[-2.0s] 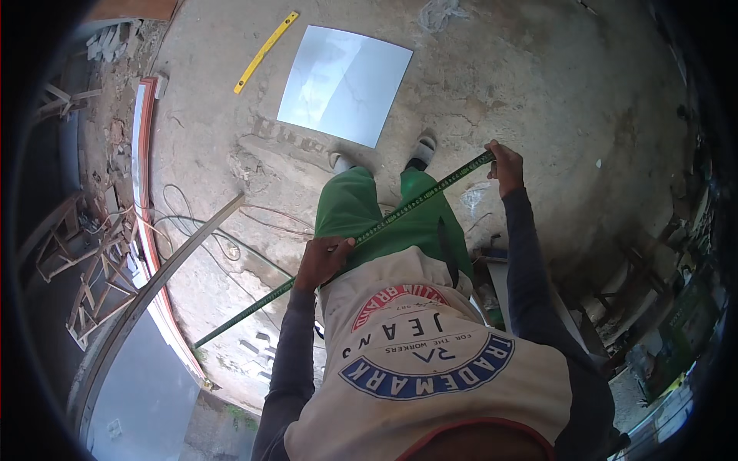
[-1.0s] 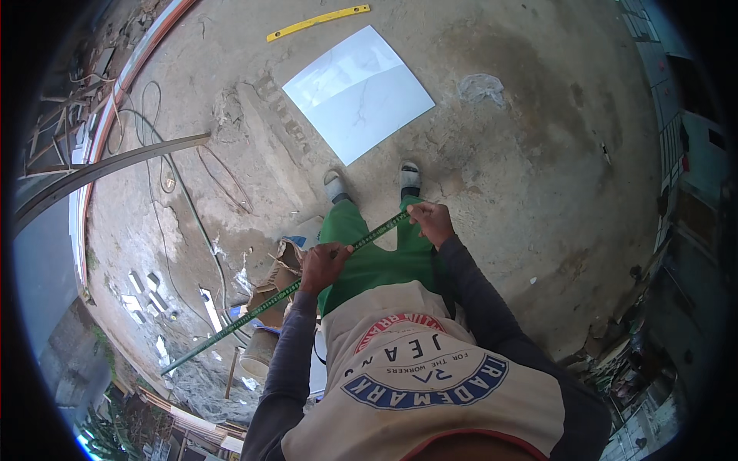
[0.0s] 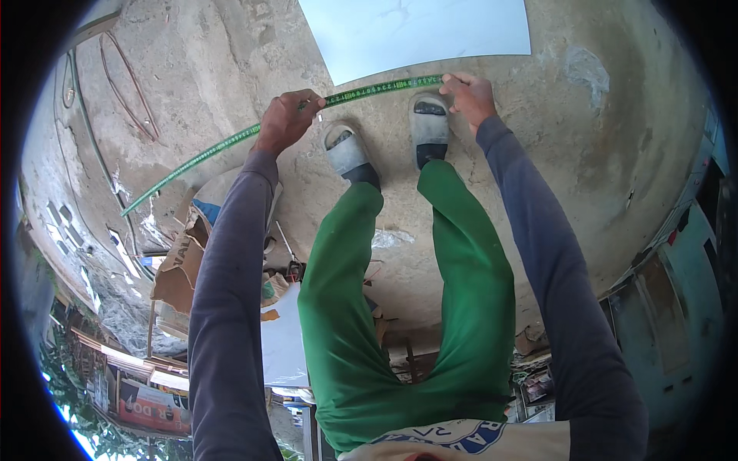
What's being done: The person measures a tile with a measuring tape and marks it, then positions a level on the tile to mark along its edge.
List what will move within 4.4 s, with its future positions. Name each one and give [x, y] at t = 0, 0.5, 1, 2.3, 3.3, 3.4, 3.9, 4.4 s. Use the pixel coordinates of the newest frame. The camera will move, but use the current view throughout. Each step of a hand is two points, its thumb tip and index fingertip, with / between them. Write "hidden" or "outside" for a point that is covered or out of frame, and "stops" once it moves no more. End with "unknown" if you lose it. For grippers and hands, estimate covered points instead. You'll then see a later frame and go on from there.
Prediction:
green measuring tape strip: [254, 130] [272, 101] [278, 102] [281, 104] stops
small white marker: hidden hidden hidden [457, 73] [449, 74] [449, 74] [440, 73] [435, 66]
left hand: [322, 98]/[318, 103] [319, 75]/[317, 74] [326, 79]/[324, 79] stops
right hand: [444, 72]/[441, 73] [421, 49]/[423, 52] [427, 53]/[430, 57] [452, 73]/[451, 63] [448, 73]/[449, 71] [448, 73]/[449, 72] [440, 72]/[441, 72] [433, 66]/[436, 65]

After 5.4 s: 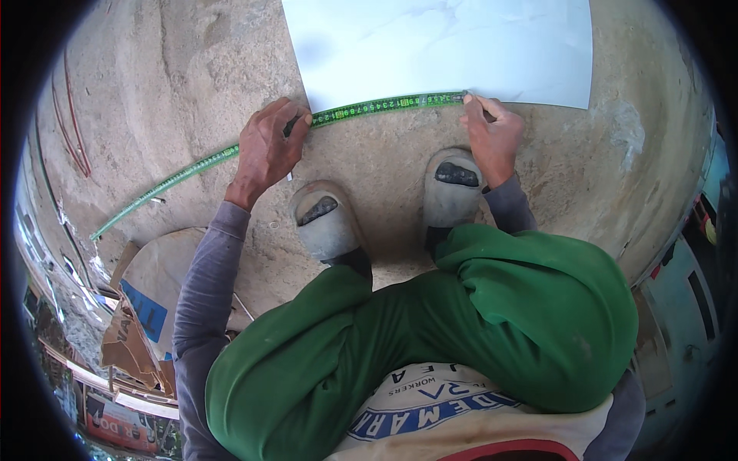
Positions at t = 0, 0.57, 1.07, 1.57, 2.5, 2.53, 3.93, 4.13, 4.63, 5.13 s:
green measuring tape strip: [234, 151] [236, 151] [237, 150] [230, 152] [231, 153] [230, 151] [245, 31] [255, 37] [257, 49] [225, 169]
left hand: [305, 118]/[300, 119] [306, 120]/[304, 119] [307, 121]/[304, 119] [303, 120]/[298, 123] [301, 121]/[297, 124] [302, 121]/[298, 124] [224, 44]/[226, 46] [241, 43]/[237, 52] [243, 58]/[240, 66] [302, 127]/[297, 128]
right hand: [466, 97]/[467, 95] [467, 97]/[470, 95] [467, 97]/[468, 96] [464, 101]/[463, 102] [462, 100]/[462, 104] [461, 99]/[462, 104] [447, 135]/[451, 136] [446, 130]/[451, 132] [448, 139]/[451, 129] [476, 140]/[476, 144]

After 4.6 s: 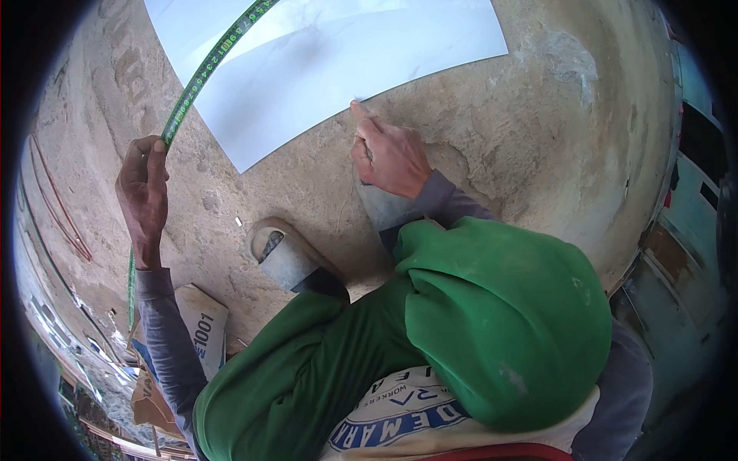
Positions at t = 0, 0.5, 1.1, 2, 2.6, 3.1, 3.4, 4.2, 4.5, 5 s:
green measuring tape strip: [170, 130] [181, 230] [189, 221] [189, 219] [195, 224] [190, 221] [183, 212] [252, 170] [249, 172] [216, 173]
left hand: [159, 143]/[164, 147] [230, 178]/[229, 180] [238, 181]/[238, 182] [236, 183]/[237, 185] [239, 183]/[241, 180] [240, 183]/[242, 181] [235, 185]/[236, 184] [229, 188]/[230, 191] [230, 187]/[230, 190] [202, 177]/[204, 178]
right hand: [361, 142]/[362, 131] [393, 133]/[395, 136] [366, 106]/[371, 117] [365, 107]/[365, 119] [372, 105]/[374, 110] [373, 108]/[372, 117] [362, 113]/[362, 122] [356, 120]/[353, 131] [356, 121]/[356, 133] [399, 115]/[395, 107]

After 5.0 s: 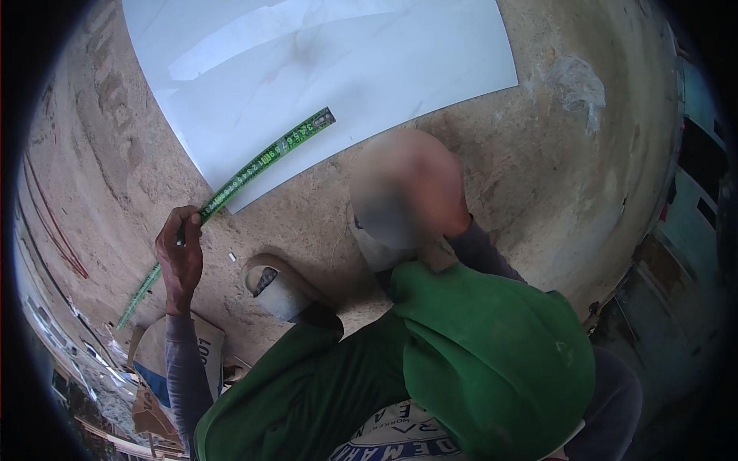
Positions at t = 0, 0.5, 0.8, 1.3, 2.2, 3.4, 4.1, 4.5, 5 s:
green measuring tape strip: [210, 209] [202, 188] [204, 186] [201, 184] [167, 139] hidden hidden outside outside
small white marker: hidden [375, 138] [366, 126] [361, 128] [426, 67] hidden hidden [513, 189] [347, 329]
left hand: [196, 214]/[198, 214] [189, 197]/[190, 194] [191, 191]/[193, 189] [187, 190]/[191, 189] [146, 166]/[153, 165] unknown
right hand: [400, 157]/[395, 145] [375, 141]/[374, 137] [367, 129]/[370, 126] [359, 132]/[363, 126] [429, 67]/[430, 77] [508, 108]/[515, 110] [517, 112]/[526, 114] [520, 173]/[520, 177] [348, 334]/[336, 329]

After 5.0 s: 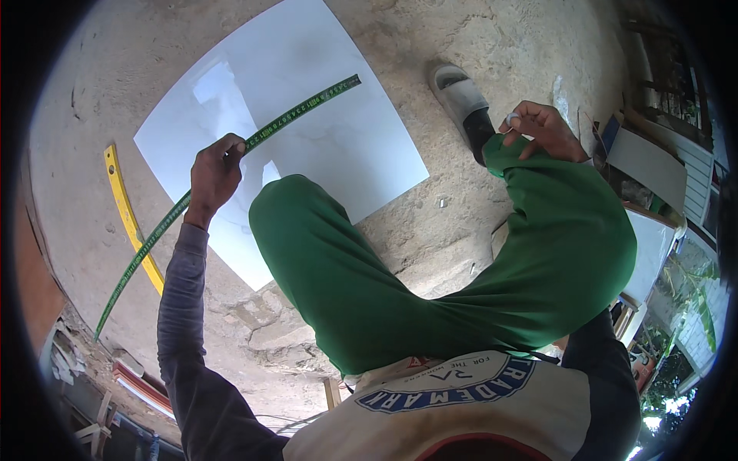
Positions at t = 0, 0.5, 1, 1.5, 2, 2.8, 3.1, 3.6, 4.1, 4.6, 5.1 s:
green measuring tape strip: [249, 144] [244, 194] [266, 202] [255, 185] [203, 220] [211, 218] [211, 218] [213, 216] stops
small white marker: [511, 120] [445, 122] [387, 129] [364, 128] [353, 128] [358, 122] [363, 118] [375, 113] stops
left hand: [244, 140]/[245, 143] [236, 196]/[237, 200] [256, 201]/[255, 204] [246, 186]/[246, 189] [239, 188]/[241, 185] [199, 227]/[198, 227] [198, 227]/[198, 224] [200, 225]/[200, 221] stops
right hand: [512, 120]/[511, 127] [422, 135]/[423, 140] [387, 131]/[389, 137] [358, 128]/[360, 127] [346, 132]/[348, 131] [344, 128]/[348, 126] [345, 122]/[353, 122] [358, 116]/[366, 118] stops

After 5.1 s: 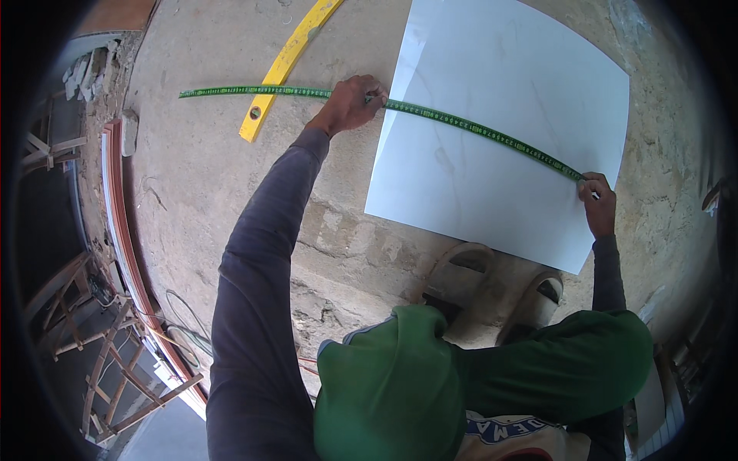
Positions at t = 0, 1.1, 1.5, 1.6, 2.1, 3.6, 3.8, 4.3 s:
green measuring tape strip: [401, 106] [429, 118] [425, 117] [423, 116] [424, 112] [408, 111] [407, 108] [431, 117]
small white marker: [594, 195] [571, 229] [581, 182] [581, 180] [580, 173] [584, 187] [578, 183] hidden
left hand: [382, 99]/[379, 97] [362, 96]/[357, 96] [358, 95]/[355, 95] [359, 94]/[357, 93] [359, 92]/[358, 91] [352, 91]/[356, 91] [347, 87]/[351, 87] [338, 92]/[341, 83]
right hand: [582, 184]/[582, 192] [574, 231]/[565, 234] [583, 184]/[577, 187] [584, 182]/[578, 184] [584, 175]/[577, 175] [585, 185]/[580, 191] [580, 180]/[574, 187] [572, 187]/[567, 195]

